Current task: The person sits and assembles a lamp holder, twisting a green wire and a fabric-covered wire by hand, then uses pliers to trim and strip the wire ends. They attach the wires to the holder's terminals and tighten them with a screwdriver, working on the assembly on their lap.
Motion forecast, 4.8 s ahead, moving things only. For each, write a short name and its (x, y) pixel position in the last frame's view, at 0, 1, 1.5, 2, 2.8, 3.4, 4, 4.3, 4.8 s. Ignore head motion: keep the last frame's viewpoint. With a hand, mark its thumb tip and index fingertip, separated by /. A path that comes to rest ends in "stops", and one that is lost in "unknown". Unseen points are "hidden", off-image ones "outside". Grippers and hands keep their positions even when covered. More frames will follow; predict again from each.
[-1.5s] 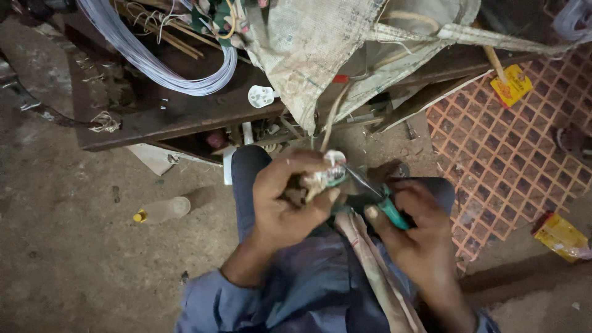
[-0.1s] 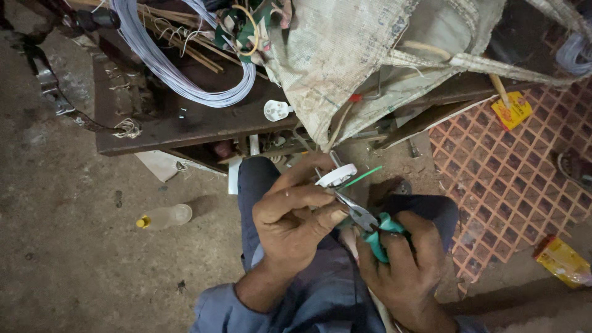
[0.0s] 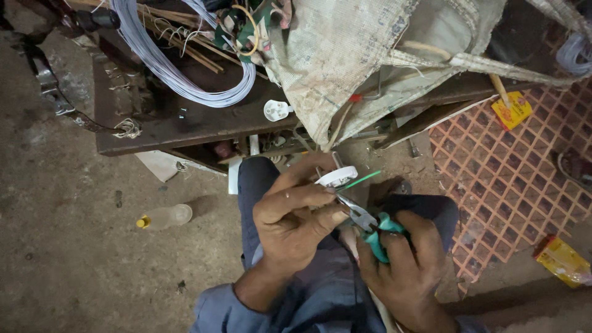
white round holder with attached cord and green wire: (337, 177) (315, 168) (308, 180) (303, 182) (298, 164) (310, 176) (320, 170) (318, 163) (319, 155)
teal-handled needle-nose pliers: (368, 224) (365, 210) (363, 214) (359, 215) (356, 210) (341, 227) (341, 224) (340, 220) (335, 218)
left hand: (344, 220)/(334, 199) (307, 201)/(325, 179) (305, 209)/(314, 203) (304, 212)/(297, 199) (296, 211)/(268, 140) (305, 202)/(298, 164) (314, 192)/(312, 165) (316, 185)/(298, 173) (310, 177)/(305, 151)
right hand: (362, 234)/(384, 234) (375, 232)/(385, 217) (374, 236)/(376, 213) (365, 236)/(379, 220) (362, 221)/(377, 210) (330, 256)/(341, 225) (338, 254)/(342, 222) (342, 249)/(329, 234) (335, 249)/(326, 244)

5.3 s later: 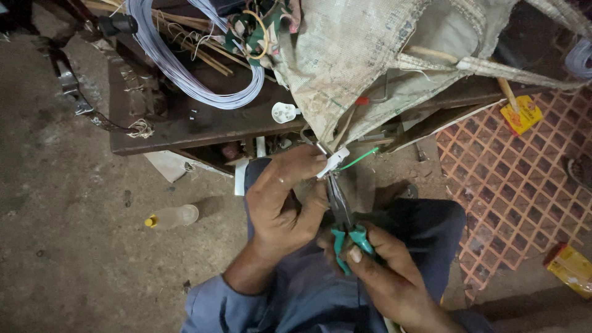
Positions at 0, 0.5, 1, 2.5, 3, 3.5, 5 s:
white round holder with attached cord and green wire: (333, 163) (340, 166) (357, 153) (331, 155) (329, 151) (330, 150) (325, 154)
teal-handled needle-nose pliers: (345, 224) (362, 222) (375, 220) (372, 212) (370, 210) stops
left hand: (324, 181)/(320, 164) (340, 185)/(332, 157) (340, 177)/(349, 157) (324, 175)/(334, 147) (324, 173)/(329, 148) (325, 171)/(329, 147) (318, 175)/(324, 150)
right hand: (351, 248)/(330, 241) (353, 257)/(351, 240) (371, 251)/(370, 243) (372, 236)/(379, 226) (370, 239)/(375, 232) (369, 238)/(376, 230) (371, 237)/(368, 219)

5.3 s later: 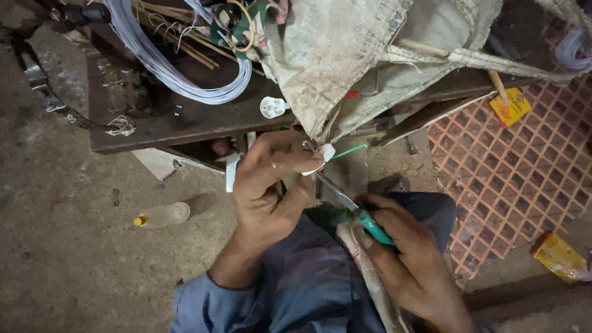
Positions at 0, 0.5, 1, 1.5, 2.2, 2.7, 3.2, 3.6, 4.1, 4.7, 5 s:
white round holder with attached cord and green wire: (320, 158) (320, 161) (320, 160) (310, 151) (309, 147) (315, 153) (323, 146) (329, 148) (326, 151) (329, 152) (320, 152)
teal-handled needle-nose pliers: (356, 210) (354, 213) (358, 207) (352, 212) (350, 201) (355, 206) (366, 191) (368, 196) (357, 205) (351, 207) (343, 209)
left hand: (309, 173)/(317, 160) (307, 177)/(315, 165) (309, 176)/(318, 160) (307, 171)/(304, 148) (313, 172)/(303, 134) (311, 179)/(310, 135) (318, 174)/(315, 122) (325, 174)/(323, 134) (322, 172)/(310, 134) (322, 180)/(317, 159) (307, 172)/(303, 161)
right hand: (363, 236)/(360, 216) (358, 241)/(355, 220) (353, 228)/(370, 215) (355, 237)/(340, 218) (356, 224)/(342, 218) (367, 225)/(348, 221) (384, 209)/(362, 208) (373, 218)/(361, 209) (367, 224)/(347, 223) (354, 229)/(339, 216) (345, 238)/(327, 216)

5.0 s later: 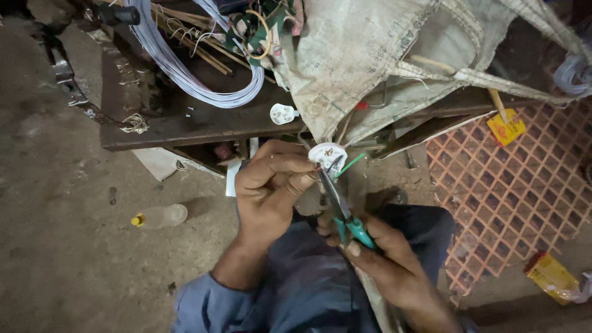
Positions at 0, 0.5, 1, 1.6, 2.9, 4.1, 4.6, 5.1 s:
white round holder with attached cord and green wire: (327, 159) (330, 163) (334, 160) (338, 162) (328, 164) (332, 176) (327, 177) (323, 177)
teal-handled needle-nose pliers: (346, 216) (345, 221) (344, 215) (348, 220) (349, 220) (371, 227) stops
left hand: (314, 178)/(311, 167) (318, 183)/(310, 175) (322, 173)/(313, 170) (319, 185)/(309, 166) (322, 189)/(332, 146) (331, 199)/(338, 163) (327, 197)/(336, 164) (323, 195)/(332, 165)
right hand: (347, 245)/(329, 223) (353, 244)/(334, 237) (351, 238)/(330, 228) (354, 244)/(335, 230) (365, 251)/(345, 241) (373, 253)/(374, 244) (373, 253)/(377, 243) (373, 250)/(378, 238)

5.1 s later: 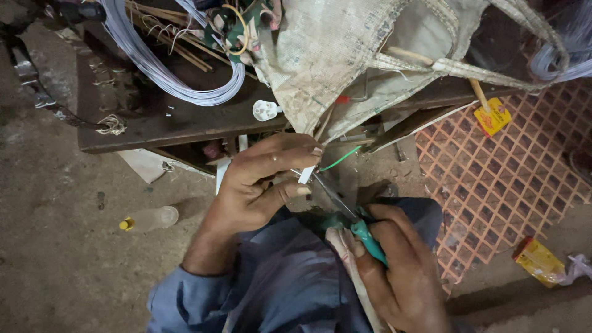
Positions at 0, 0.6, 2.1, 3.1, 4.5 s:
white round holder with attached cord and green wire: (307, 172) (303, 171) (285, 164) (257, 166) (241, 184)
teal-handled needle-nose pliers: (356, 222) (354, 218) (376, 159) (431, 115) (435, 91)
left hand: (308, 191)/(315, 160) (308, 192)/(312, 157) (294, 194)/(284, 167) (268, 192)/(250, 173) (250, 206)/(237, 191)
right hand: (360, 244)/(365, 231) (360, 246)/(367, 228) (381, 192)/(373, 176) (428, 123)/(430, 114) (309, 191)/(312, 185)

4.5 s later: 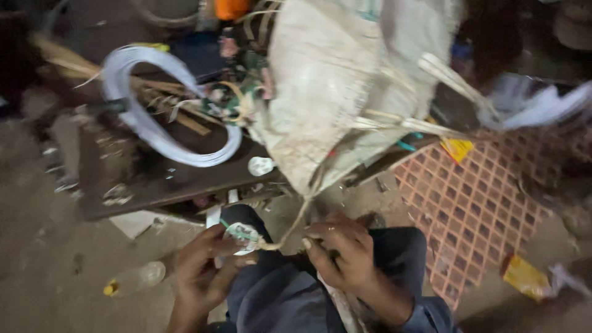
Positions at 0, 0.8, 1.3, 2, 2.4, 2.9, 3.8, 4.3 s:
white round holder with attached cord and green wire: (241, 238) (235, 212) (280, 208) (320, 235) (316, 224) (325, 220) (326, 214) (328, 216)
long screwdriver with dark red handle: hidden hidden hidden hidden (437, 171) (491, 255) (476, 226) (474, 221)
left hand: (252, 258)/(239, 245) (238, 231)/(227, 218) (288, 231)/(275, 220) (336, 260)/(319, 247) (330, 250)/(313, 238) (333, 244)/(324, 231) (326, 239)/(323, 227) (329, 239)/(325, 225)
right hand: (309, 238)/(312, 232) (327, 166)/(359, 125) (343, 115)/(345, 110) (358, 113)/(366, 105) (425, 177)/(432, 174) (317, 269)/(322, 267) (326, 273)/(330, 274) (327, 268)/(331, 272)

